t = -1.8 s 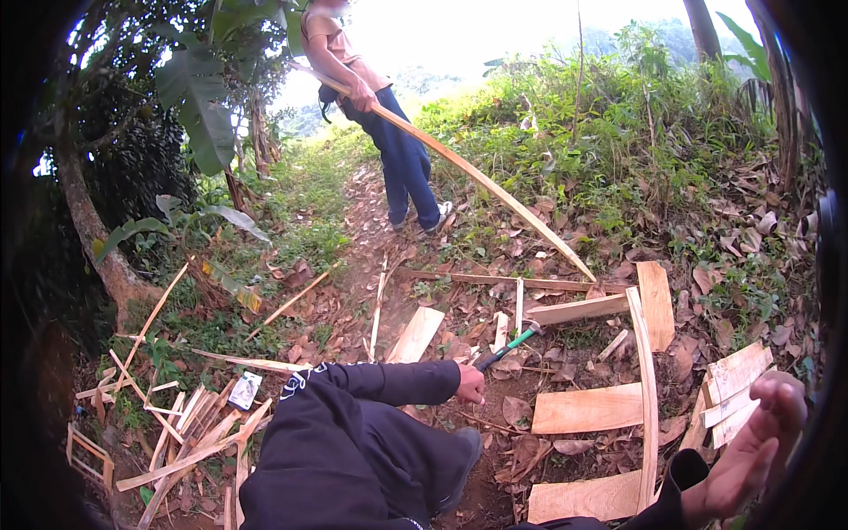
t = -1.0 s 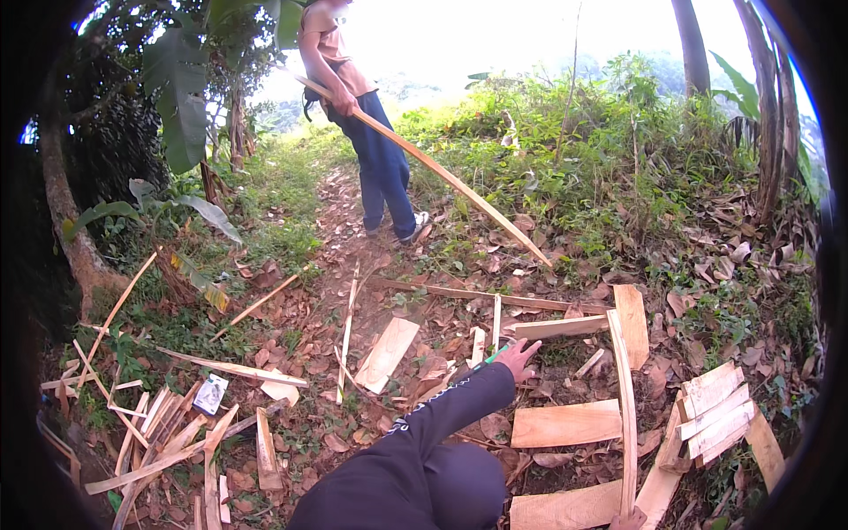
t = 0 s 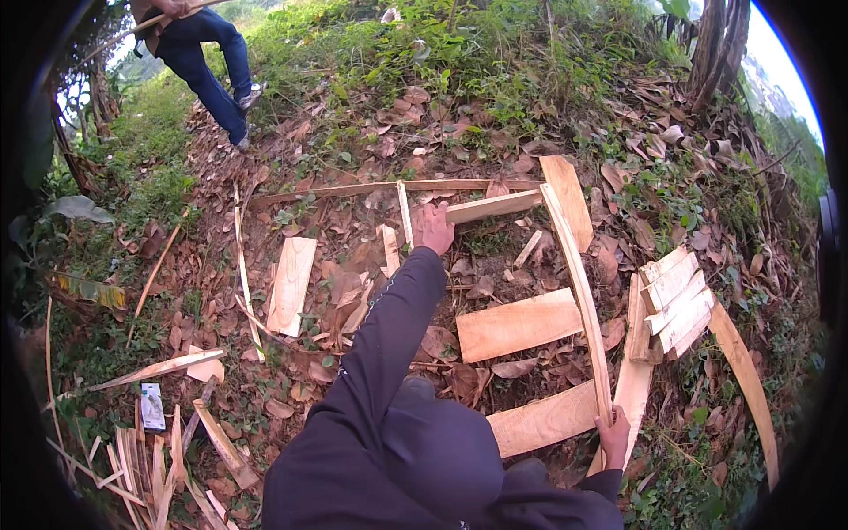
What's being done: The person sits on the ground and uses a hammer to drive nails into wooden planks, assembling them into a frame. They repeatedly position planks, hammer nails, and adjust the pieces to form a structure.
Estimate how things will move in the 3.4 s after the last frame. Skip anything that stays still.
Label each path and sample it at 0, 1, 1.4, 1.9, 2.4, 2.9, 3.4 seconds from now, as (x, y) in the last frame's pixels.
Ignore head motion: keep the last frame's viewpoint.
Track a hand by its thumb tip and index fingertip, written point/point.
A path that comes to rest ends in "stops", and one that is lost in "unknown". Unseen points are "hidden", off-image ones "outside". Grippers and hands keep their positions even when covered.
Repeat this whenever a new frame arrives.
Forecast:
long narrow wooden strip: (587, 298) (580, 290) (577, 276) (574, 252) (567, 265) (577, 288) (588, 297)
left hand: (450, 224)/(444, 203) (435, 217)/(436, 201) (430, 210)/(432, 195) (383, 231)/(380, 224) (392, 260)/(385, 247) (407, 265)/(399, 252) (424, 271)/(419, 252)
right hand: (597, 419)/(607, 412) (593, 414)/(602, 405) (601, 400)/(609, 389) (601, 380)/(610, 372) (581, 384)/(591, 375) (602, 361)/(610, 357) (647, 317)/(651, 319)

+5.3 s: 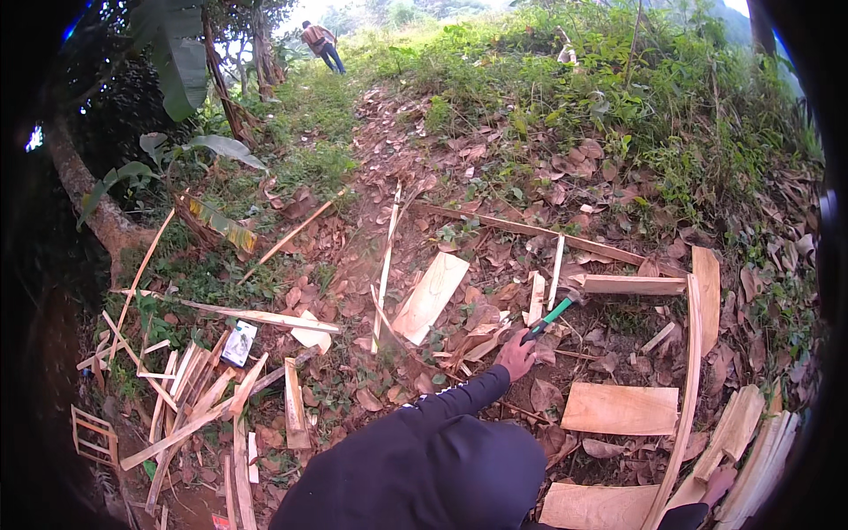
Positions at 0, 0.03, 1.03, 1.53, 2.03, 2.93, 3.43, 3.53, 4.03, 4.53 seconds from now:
short wide wooden plank: (620, 409) (620, 409) (620, 409) (620, 409) (620, 409) (623, 403) (623, 405) (623, 404) (610, 401) (604, 383)
left hand: (534, 354)/(534, 340) (538, 351)/(537, 336) (536, 343)/(533, 330) (537, 343)/(534, 330) (544, 342)/(544, 323) (599, 401)/(603, 384) (594, 395)/(599, 386) (594, 394)/(599, 385) (591, 394)/(595, 384) (573, 379)/(576, 384)
right hand: (723, 469)/(723, 470) (723, 469)/(723, 470) (715, 455)/(720, 455) (719, 450)/(720, 451) (720, 443)/(720, 444) (681, 452)/(681, 453) (689, 452)/(687, 454) (688, 452)/(687, 453) (682, 455)/(681, 455) (694, 448)/(693, 448)

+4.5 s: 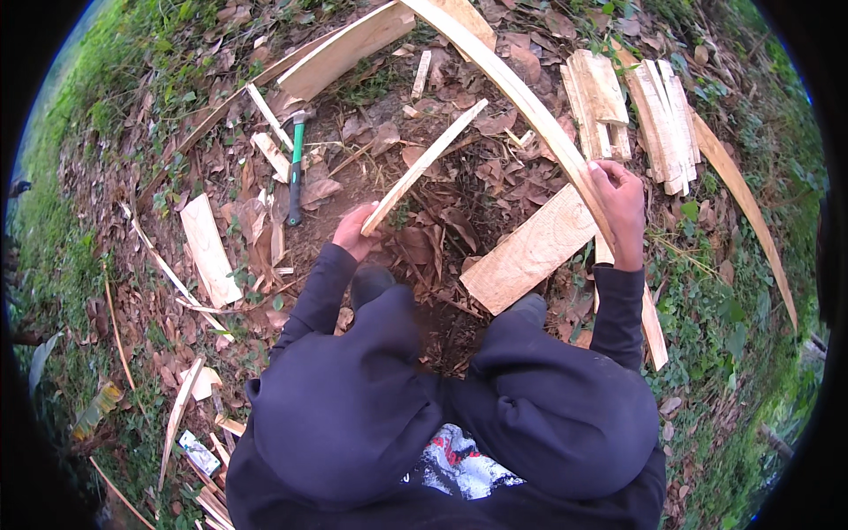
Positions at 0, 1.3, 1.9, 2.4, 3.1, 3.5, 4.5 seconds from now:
long narrow wooden strip: (537, 113) (528, 128) (543, 142) (540, 156) (540, 152) (531, 151) (527, 177)
short wide wooden plank: (423, 164) (421, 163) (451, 173) (455, 197) stops
left hand: (371, 205)/(380, 205) (374, 210)/(366, 189) (407, 217)/(402, 198) (429, 229)/(427, 209) (444, 223)/(440, 207) (437, 217)/(433, 200) (471, 194)/(454, 150)
right hand: (593, 166)/(591, 165) (576, 194)/(576, 188) (584, 200)/(586, 194) (582, 218)/(582, 210) (581, 186)/(579, 179) (569, 182)/(569, 172) (512, 236)/(513, 202)

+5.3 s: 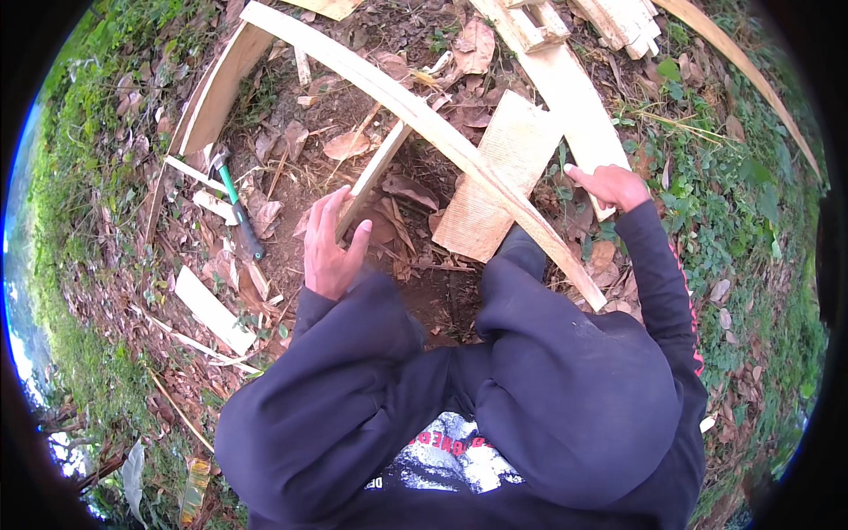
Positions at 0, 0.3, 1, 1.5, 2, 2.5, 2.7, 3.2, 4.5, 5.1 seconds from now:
long narrow wooden strip: (431, 126) (431, 126) (431, 126) (431, 126) (431, 126) (419, 110) (411, 107) (410, 100) (412, 99) (383, 81)
short wide wooden plank: (374, 172) (374, 172) (374, 172) (374, 172) (374, 172) (374, 172) (374, 172) (374, 172) (374, 172) (361, 156)
left hand: (362, 223)/(345, 188) (369, 225)/(353, 189) (362, 233)/(354, 182) (361, 227)/(350, 192) (387, 220)/(386, 211) (340, 198)/(337, 192) (329, 193)/(325, 188) (334, 189)/(334, 183) (330, 171)/(318, 147) (319, 197)/(312, 182)
right hand: (580, 178)/(601, 195) (611, 194)/(620, 186) (587, 204)/(599, 196) (509, 203)/(495, 137) (421, 280)/(391, 203) (420, 141)/(438, 83) (409, 129)/(424, 84) (408, 112)/(423, 87) (426, 110)/(428, 76) (393, 113)/(393, 69)

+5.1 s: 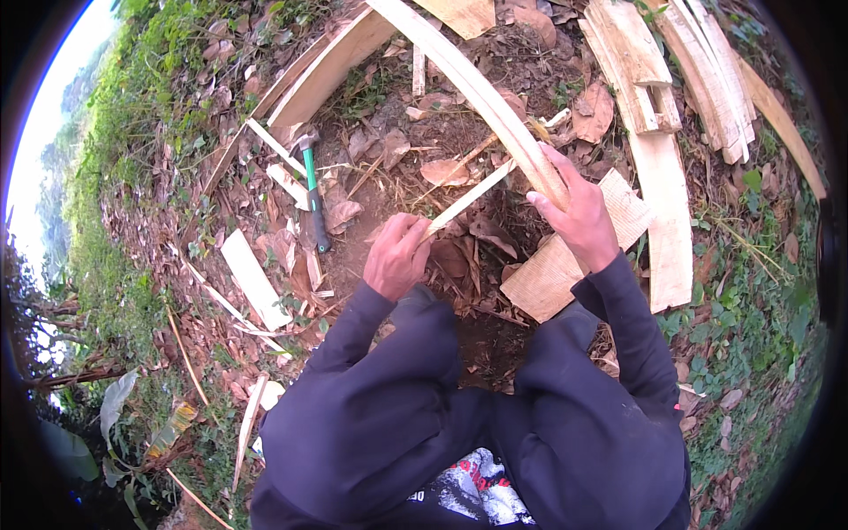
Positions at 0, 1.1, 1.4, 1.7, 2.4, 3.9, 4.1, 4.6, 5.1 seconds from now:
long narrow wooden strip: (517, 139) (573, 210) (549, 180) (544, 168) (525, 121) (540, 110) (536, 111) (539, 115) (522, 120)
short wide wooden plank: (468, 200) (446, 160) (464, 158) (470, 160) (470, 162) (452, 179) stops
left hand: (430, 239)/(428, 222) (415, 197)/(410, 184) (422, 205)/(417, 194) (427, 212)/(422, 198) (436, 205)/(430, 188) (529, 82)/(531, 77) (529, 87)/(530, 80) (532, 93)/(533, 86) (512, 102)/(508, 100)
right hand: (536, 194)/(545, 146) (510, 131)/(501, 111) (515, 137)/(514, 118) (516, 131)/(519, 120) (527, 115)/(525, 115) (540, 86)/(537, 87) (537, 89)/(533, 89) (540, 93)/(536, 94) (527, 111)/(527, 98)

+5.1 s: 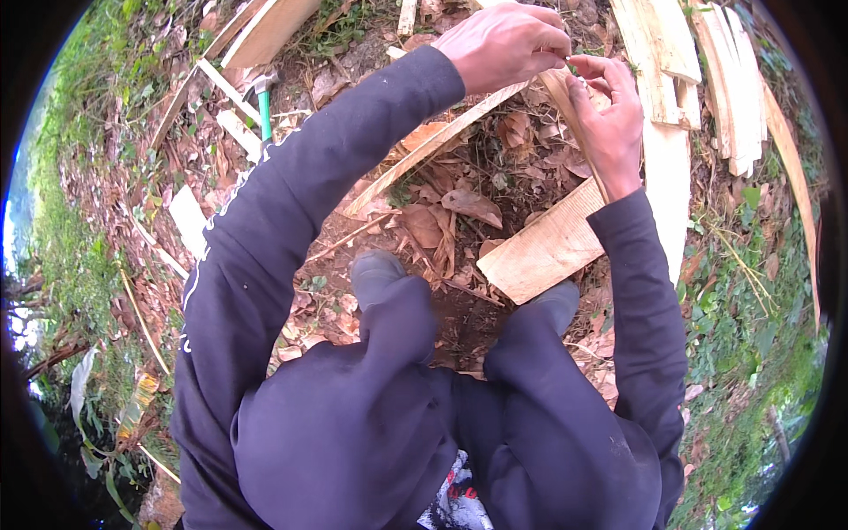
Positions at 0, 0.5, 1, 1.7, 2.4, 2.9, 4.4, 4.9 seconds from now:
green-handled claw hammer: (266, 126) (266, 126) (273, 130) (282, 137) (247, 164) (347, 58) (454, 70) (467, 74)
long narrow wooden strip: (556, 86) (547, 91) (544, 74) (533, 78) (571, 86) (592, 90) (601, 116) (595, 120)
left hand: (559, 62)/(551, 56) (545, 66)/(542, 61) (428, 23)/(436, 2) (269, 196)/(252, 193) (236, 212)/(237, 213) (358, 210)/(345, 167) (522, 179)/(510, 119) (525, 174)/(517, 118)
right hand: (572, 77)/(574, 60) (558, 69)/(560, 58) (558, 68)/(560, 59) (554, 87)/(557, 80) (588, 95)/(591, 88) (603, 98)/(609, 94) (618, 144)/(636, 121) (613, 160)/(606, 180)

